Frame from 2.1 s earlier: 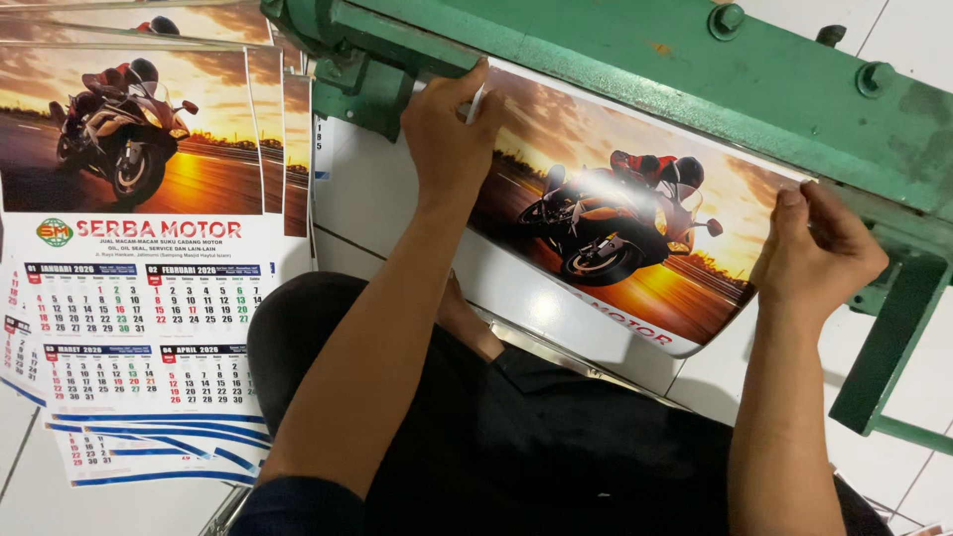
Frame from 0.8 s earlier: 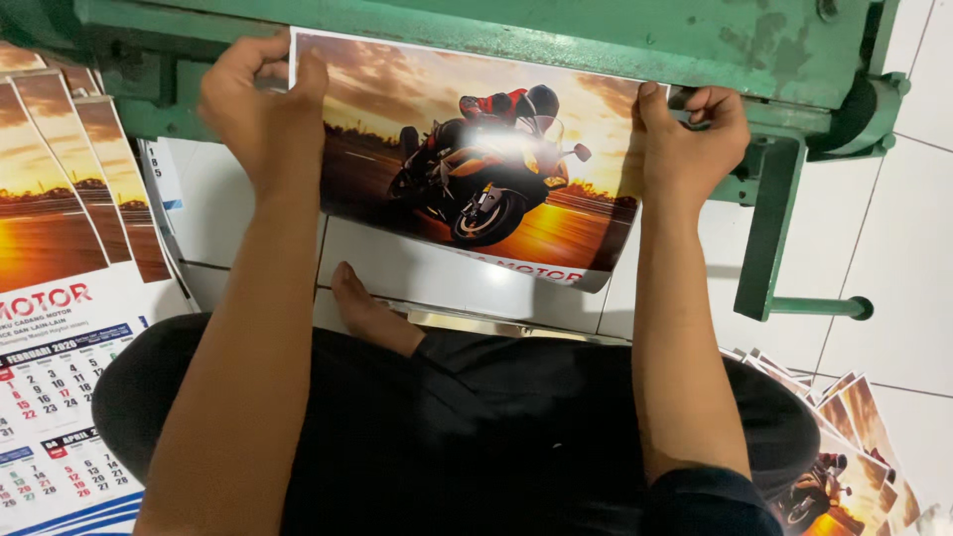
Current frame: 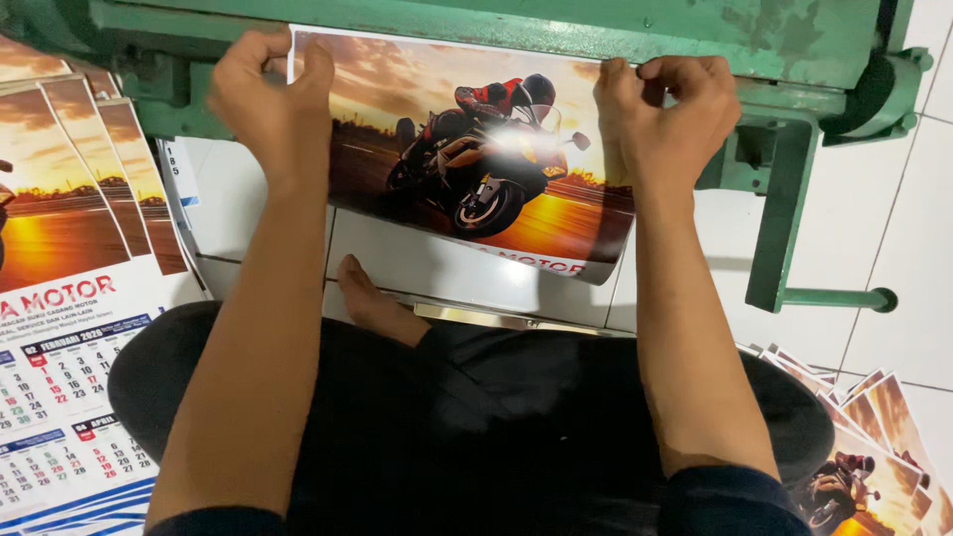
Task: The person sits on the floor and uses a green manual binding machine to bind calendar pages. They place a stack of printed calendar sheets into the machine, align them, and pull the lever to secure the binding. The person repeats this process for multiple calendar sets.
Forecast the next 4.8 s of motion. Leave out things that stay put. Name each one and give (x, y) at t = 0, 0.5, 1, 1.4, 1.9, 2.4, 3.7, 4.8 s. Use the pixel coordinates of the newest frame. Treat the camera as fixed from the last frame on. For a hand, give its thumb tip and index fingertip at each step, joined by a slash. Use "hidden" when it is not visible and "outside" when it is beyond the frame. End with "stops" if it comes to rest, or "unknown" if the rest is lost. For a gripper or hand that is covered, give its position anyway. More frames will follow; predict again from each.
left hand: (312, 53)/(303, 62) (307, 51)/(295, 61) (309, 56)/(302, 67) (307, 56)/(302, 57) (307, 53)/(302, 44) (311, 53)/(306, 53) (475, 76)/(448, 3) (406, 69)/outside
right hand: (627, 79)/(639, 86) (611, 73)/(620, 70) (584, 86)/(619, 67) (585, 85)/(621, 63) (589, 82)/(624, 63) (590, 83)/(624, 63) (588, 77)/(613, 69) (516, 73)/(553, 61)

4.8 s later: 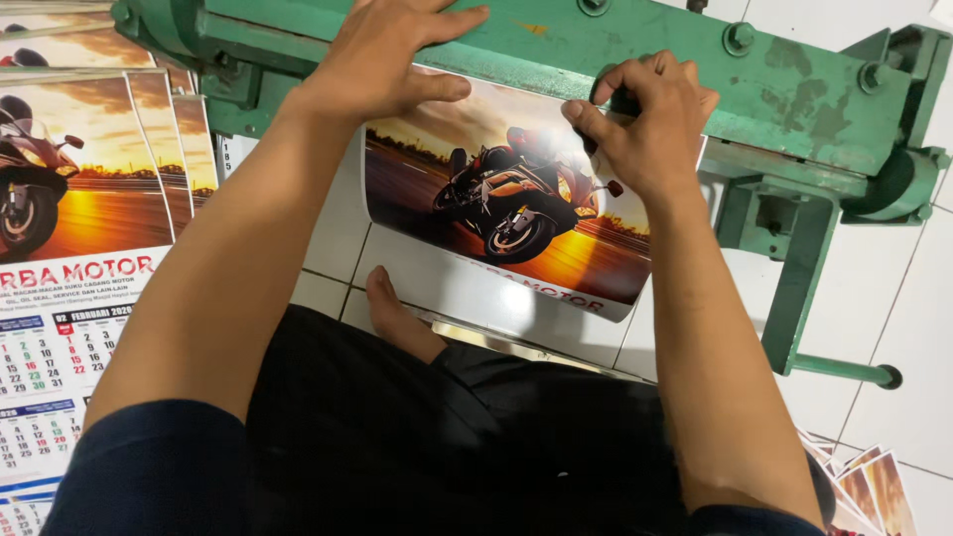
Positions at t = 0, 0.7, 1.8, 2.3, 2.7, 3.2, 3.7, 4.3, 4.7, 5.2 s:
motorcycle calendar: (514, 205) (525, 194) (536, 183) (555, 134) (538, 133) (525, 175) (534, 216) (550, 194) (518, 147) (515, 144)
green binding machine lever: (792, 305) (792, 305) hidden hidden hidden (792, 304) (773, 293) (774, 292) (773, 295) (804, 311)
left hand: (465, 101)/(484, 18) (473, 86)/(490, 13) (474, 62)/(485, 24) (477, 119)/(483, 24) (469, 118)/(484, 58) (461, 167)/(459, 117) (427, 213)/(456, 221) (473, 165)/(500, 161) (456, 167)/(466, 105) (506, 195)/(464, 101)

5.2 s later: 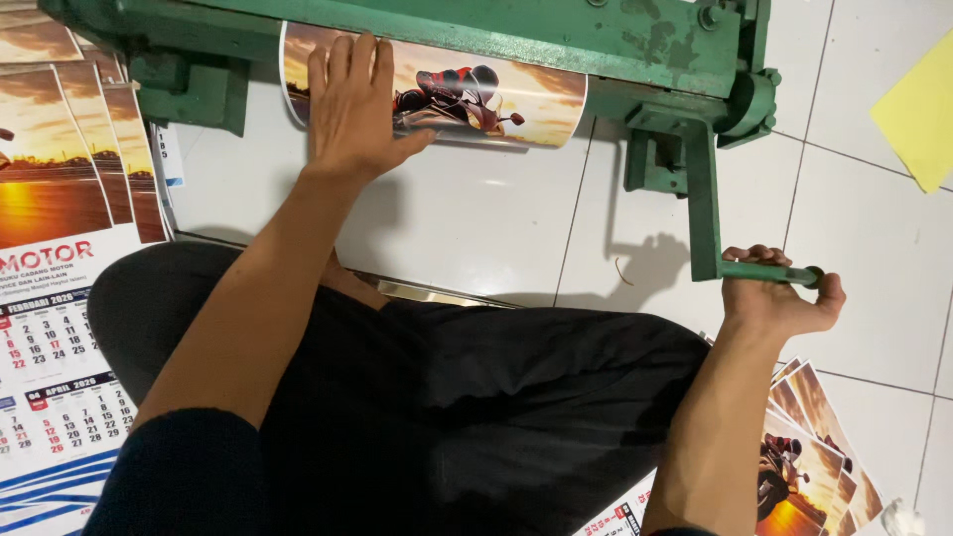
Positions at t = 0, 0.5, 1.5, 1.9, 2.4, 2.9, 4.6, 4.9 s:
motorcycle calendar: (435, 92) (432, 92) (433, 97) (441, 95) (451, 99) (446, 110) outside outside
green binding machine lever: (704, 220) (728, 215) (711, 214) (703, 216) (693, 218) (685, 220) (704, 221) (704, 221)
left hand: (434, 141)/(384, 56) (437, 140)/(388, 51) (441, 145)/(388, 47) (444, 142)/(393, 46) (448, 152)/(396, 45) (441, 171)/(397, 59) unknown
right hand: (824, 284)/(789, 279) (869, 320)/(839, 269) (876, 341)/(830, 261) unknown

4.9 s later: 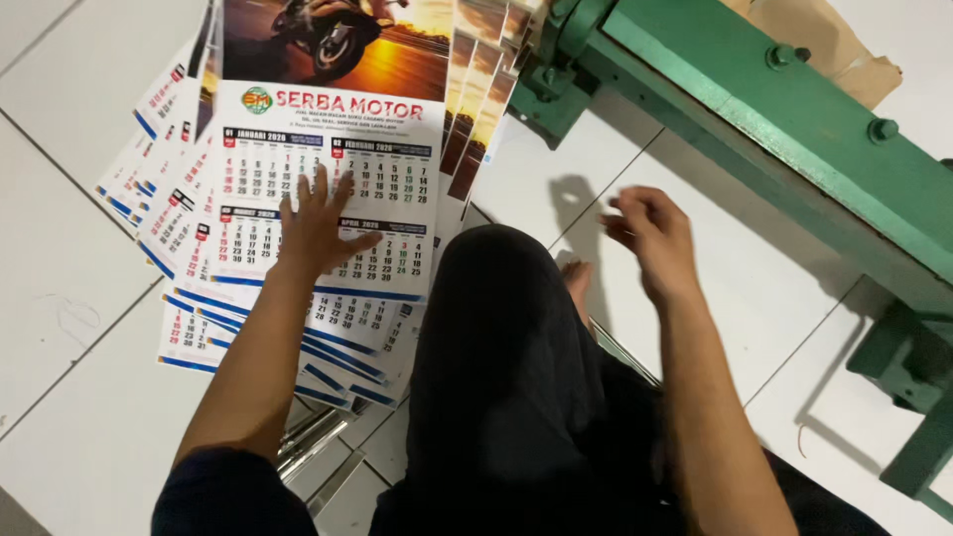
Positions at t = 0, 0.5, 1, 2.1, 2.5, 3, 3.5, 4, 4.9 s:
motorcycle calendar: (331, 127) (333, 144) (337, 142) (353, 140) stops
metal binding strip: hidden hidden (663, 279) (845, 120) (830, 119) (838, 114) hidden hidden hidden
left hand: (382, 242)/(345, 176) (368, 278)/(352, 210) (438, 211)/(389, 143) (744, 51)/(720, 42) (719, 49)/(696, 35) (780, 171)/(802, 127) (795, 224)/(811, 165) outside outside
right hand: (615, 208)/(613, 205) (640, 318)/(642, 287) (653, 292)/(665, 278) (936, 267)/(950, 268) (853, 183)/(896, 157) (757, 199)/(855, 143) outside outside outside

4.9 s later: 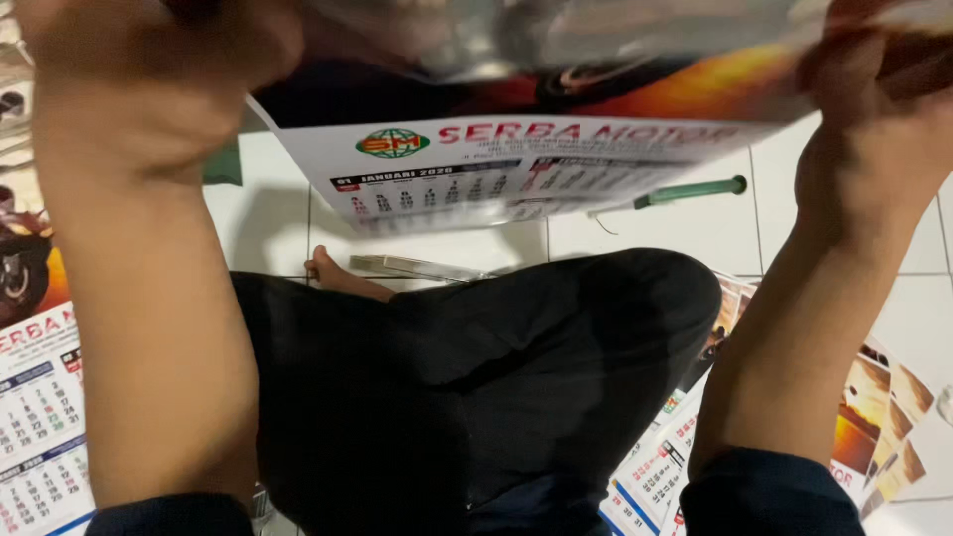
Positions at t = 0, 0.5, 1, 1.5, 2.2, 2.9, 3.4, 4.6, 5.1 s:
motorcycle calendar: (521, 127) (433, 255) (432, 165) (432, 158) (426, 145) (424, 140) (415, 127) stops
left hand: (237, 4)/(167, 30) (325, 309)/(356, 293) (319, 132)/(300, 123) (303, 124)/(287, 96) (306, 113)/(289, 89) (302, 100)/(295, 91) (300, 95)/(300, 91) (295, 95)/(291, 88) (295, 81)/(277, 85)
right hand: (850, 31)/(839, 42) (570, 282)/(554, 273) (550, 133)/(570, 92) (540, 129)/(556, 98) (534, 119)/(548, 90) (517, 100)/(527, 72) (434, 75)/(442, 60) (428, 78)/(446, 65) (424, 77)/(447, 67)

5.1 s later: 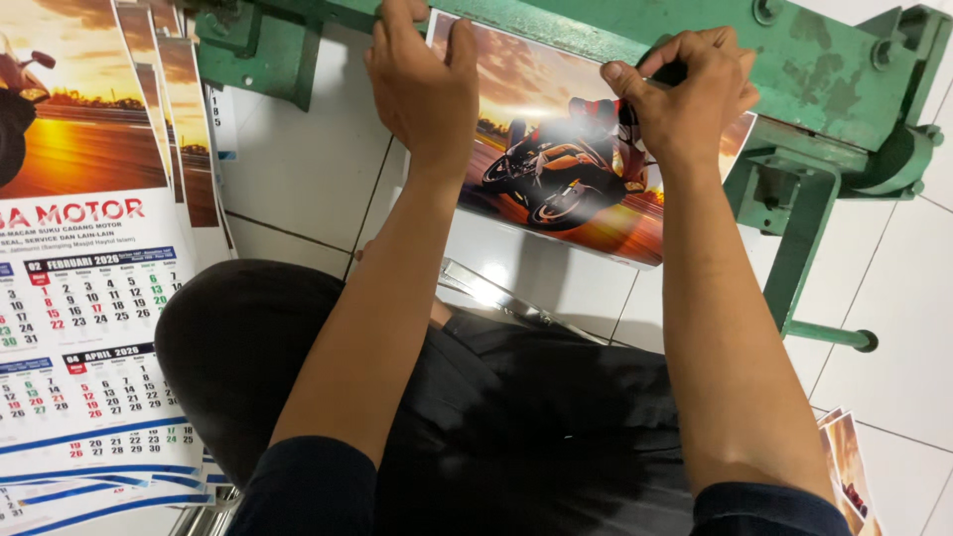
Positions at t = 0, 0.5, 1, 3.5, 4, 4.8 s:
motorcycle calendar: (573, 161) (568, 161) (567, 165) (595, 114) (583, 125) (595, 148)
green binding machine lever: (792, 271) (792, 271) (792, 271) hidden outside (789, 269)
left hand: (455, 37)/(427, 31) (459, 35)/(431, 33) (595, 74)/(590, 13) (630, 76)/(567, 40) (592, 119)/(581, 39) (575, 179)/(574, 155)

